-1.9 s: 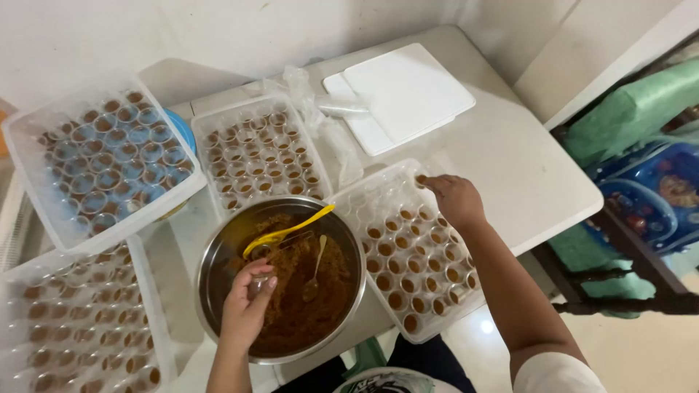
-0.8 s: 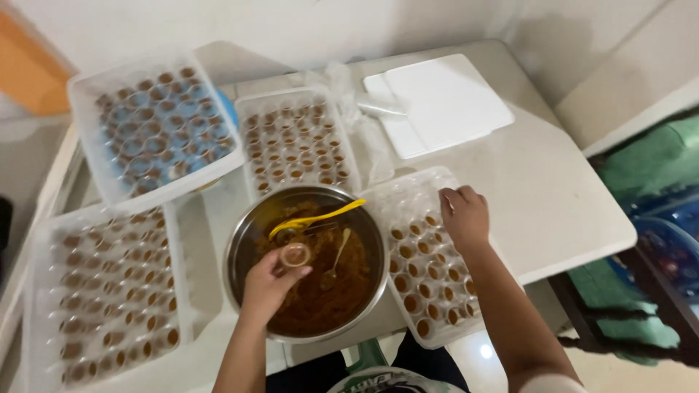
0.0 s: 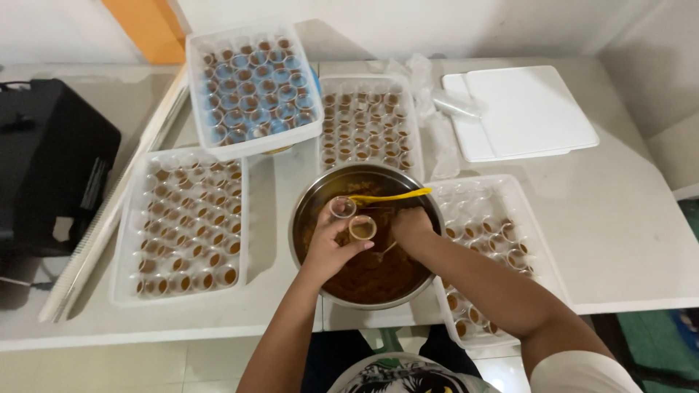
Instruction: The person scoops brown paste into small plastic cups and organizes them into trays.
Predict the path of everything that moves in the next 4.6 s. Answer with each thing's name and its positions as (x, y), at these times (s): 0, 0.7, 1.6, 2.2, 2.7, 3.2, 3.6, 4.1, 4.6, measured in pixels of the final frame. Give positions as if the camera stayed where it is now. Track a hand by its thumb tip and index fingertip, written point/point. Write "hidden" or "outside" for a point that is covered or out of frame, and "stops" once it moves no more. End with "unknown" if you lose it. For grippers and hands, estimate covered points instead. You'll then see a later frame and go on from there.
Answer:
metal spoon: (382, 252) (374, 247) (400, 206) (404, 209) (409, 213) stops
paste-smeared small plastic cup: (362, 228) (362, 226) (362, 227) (372, 237) (376, 244) (371, 222) (379, 234) (376, 231) (364, 227)
small clear plastic cup: (343, 207) (341, 206) (344, 209) (357, 216) (364, 220) (365, 229) (377, 243) (376, 241) (364, 230)
left hand: (371, 246)/(365, 220) (370, 243)/(364, 219) (371, 244)/(363, 222) (380, 257)/(376, 231) (381, 263)/(382, 235) (352, 243)/(378, 249) (378, 259)/(369, 228) (376, 251)/(371, 219) (367, 242)/(364, 213)
right hand: (404, 236)/(403, 232) (391, 243)/(390, 242) (430, 202)/(426, 199) (424, 213)/(418, 207) (391, 255)/(384, 246) (386, 229)/(383, 221) (384, 257)/(385, 230) (384, 253)/(384, 220) (378, 243)/(373, 230)

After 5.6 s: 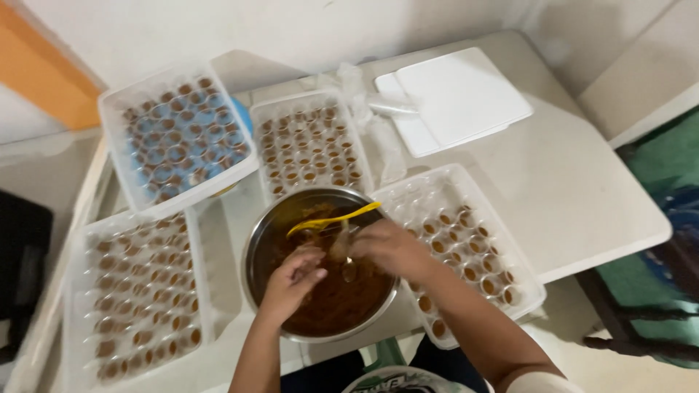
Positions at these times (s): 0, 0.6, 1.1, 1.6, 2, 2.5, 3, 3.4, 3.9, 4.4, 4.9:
metal spoon: (348, 260) (348, 260) (348, 260) (348, 260) (331, 271) (331, 263) (324, 270) (337, 228) (305, 238) (321, 241) (335, 243)
paste-smeared small plastic cup: (303, 272) (297, 264) (310, 256) (335, 270) (316, 259) (312, 252) (312, 252) (312, 255) (322, 264) (329, 268) (318, 233)
small clear plastic cup: (343, 247) (449, 198) (447, 197) stops
small clear plastic cup: hidden hidden (458, 184) (367, 220) (289, 240) (283, 236) (284, 236) (285, 239) (299, 243) (305, 245) (310, 250)
left hand: (321, 273)/(323, 257) (308, 265)/(316, 258) (312, 268)/(302, 257) (338, 287)/(338, 259) (324, 274)/(317, 250) (320, 266)/(311, 244) (320, 266)/(310, 244) (320, 268)/(310, 246) (327, 279)/(321, 253) (332, 283)/(327, 255) (333, 294)/(334, 271)
right hand: (374, 248)/(358, 244) (455, 203)/(449, 196) (464, 184)/(454, 185) (396, 221)/(379, 219) (342, 236)/(336, 228) (361, 248)/(363, 247) (358, 254)/(352, 253) (382, 211)/(375, 208) (353, 231)/(328, 222) (363, 240)/(349, 224) (336, 234)/(328, 230)

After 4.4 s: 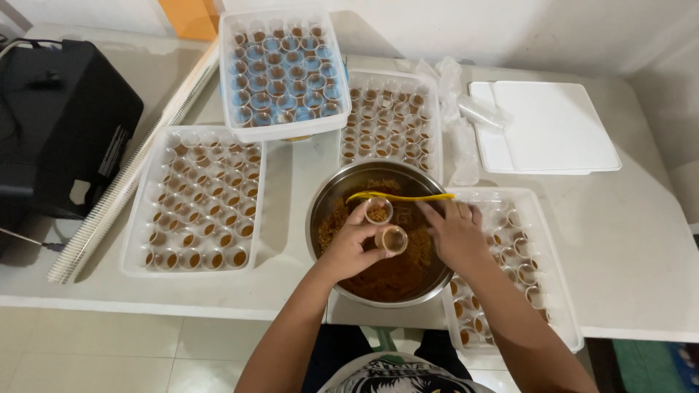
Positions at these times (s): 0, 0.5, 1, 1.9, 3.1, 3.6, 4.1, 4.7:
paste-smeared small plastic cup: (393, 240) (397, 203) (390, 224) (383, 224) (382, 224) (382, 238) (353, 225) (356, 217)
small clear plastic cup: (378, 211) (384, 217) (387, 233) (383, 233) (381, 227) (384, 240) (425, 211) (525, 200)
left hand: (391, 255)/(396, 227) (392, 265)/(398, 244) (385, 256)/(394, 245) (385, 245)/(380, 213) (381, 242)/(382, 207) (381, 254)/(385, 226) (365, 228)/(368, 215) (365, 230)/(357, 197)
right hand: (430, 227)/(422, 207) (413, 211)/(408, 204) (386, 264)/(387, 220) (389, 248)/(392, 215) (394, 237)/(384, 227) (395, 234)/(385, 216) (442, 226)/(428, 221) (534, 219)/(521, 202)

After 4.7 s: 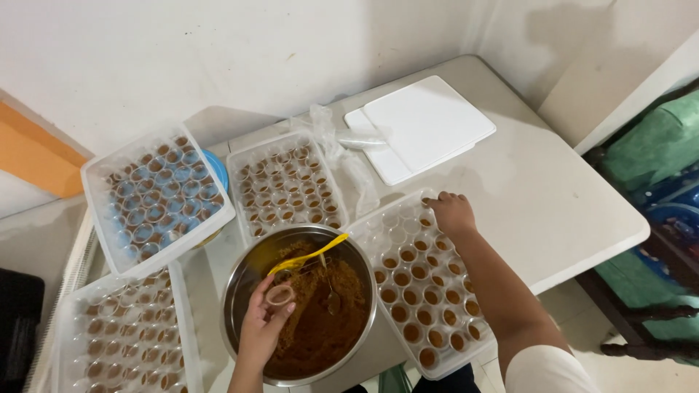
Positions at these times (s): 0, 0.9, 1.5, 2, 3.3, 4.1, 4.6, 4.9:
metal spoon: (331, 289) (331, 289) (331, 289) (329, 296) (317, 287) (320, 268) (289, 272) (276, 282)
paste-smeared small plastic cup: (280, 296) (282, 295) (317, 328) (291, 300) (269, 291) (276, 295) (301, 307) (299, 306)
small clear plastic cup: (428, 201) (421, 208) (417, 213) stops
small clear plastic cup: hidden (405, 219) (331, 278) (267, 284) (241, 288) (248, 285) (282, 286) (278, 284)
left hand: (292, 305)/(274, 276) (293, 305)/(281, 280) (321, 348)/(323, 317) (301, 314)/(290, 290) (283, 299)/(268, 284) (290, 304)/(273, 285) (311, 321)/(300, 295) (310, 321)/(300, 294)
right hand: (444, 213)/(427, 203) (407, 225)/(402, 225) (329, 268)/(323, 269) (326, 275)/(336, 268) (354, 267)/(340, 267) (359, 245)/(342, 247) (323, 259)/(302, 258) (323, 271)/(292, 260)

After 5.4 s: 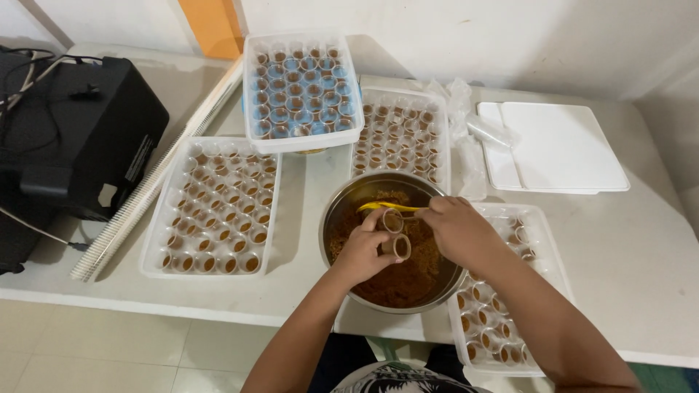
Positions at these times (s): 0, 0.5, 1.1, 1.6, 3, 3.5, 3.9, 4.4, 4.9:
metal spoon: (408, 217) (411, 228) (414, 241) stops
paste-smeared small plastic cup: (399, 247) (400, 242) (425, 206) (419, 207) (397, 239) (394, 232) (426, 214) (392, 232) (373, 223)
small clear plastic cup: (391, 222) (388, 217) (392, 221) (395, 224) (392, 247) (389, 236) (388, 245) (390, 242) (516, 222)
left hand: (401, 262)/(400, 237) (402, 260)/(404, 233) (410, 275)/(407, 224) (409, 276)/(411, 236) (396, 256)/(396, 227) (393, 249)/(389, 221) (392, 258)/(397, 233) (392, 262)/(392, 236) (382, 242)/(381, 239)
right hand: (439, 227)/(419, 214) (440, 237)/(423, 217) (433, 225)/(427, 214) (432, 218)/(426, 212) (400, 258)/(404, 228) (401, 253)/(402, 239) (434, 228)/(429, 220) (410, 248)/(400, 237) (527, 235)/(516, 219)

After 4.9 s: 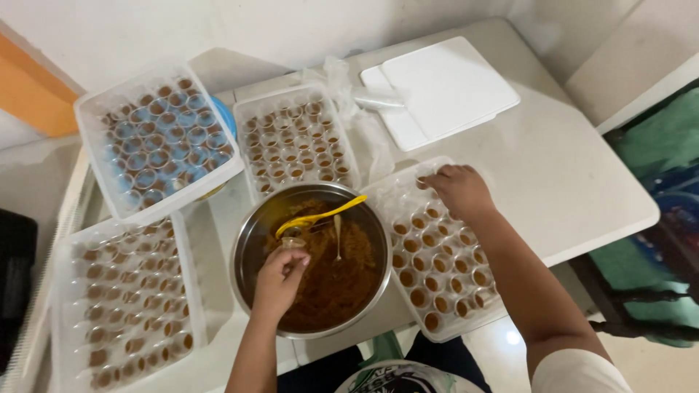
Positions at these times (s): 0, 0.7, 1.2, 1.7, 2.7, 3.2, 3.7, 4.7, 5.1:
metal spoon: (337, 246) (337, 246) (337, 246) (337, 246) (337, 246) (339, 250) (335, 252) (326, 255) (335, 243)
paste-smeared small plastic cup: (291, 245) (293, 250) (295, 249) (295, 249) (286, 238) (259, 237) stops
small clear plastic cup: (424, 182) (427, 197) (429, 200) (422, 200) stops
small clear plastic cup: hidden hidden hidden (432, 177) (402, 179) (282, 248) stops
left hand: (306, 260)/(305, 256) (308, 261)/(309, 258) (310, 262)/(310, 259) (309, 262)/(309, 260) (312, 262)/(302, 239) (297, 253)/(283, 240) stops
right hand: (437, 190)/(422, 180) (436, 204)/(431, 199) (439, 207)/(427, 196) (426, 174)/(439, 176) (399, 178)/(404, 175) (333, 226)/(330, 222) (351, 250)/(351, 250) (341, 251)/(340, 247) (352, 238)/(349, 235)

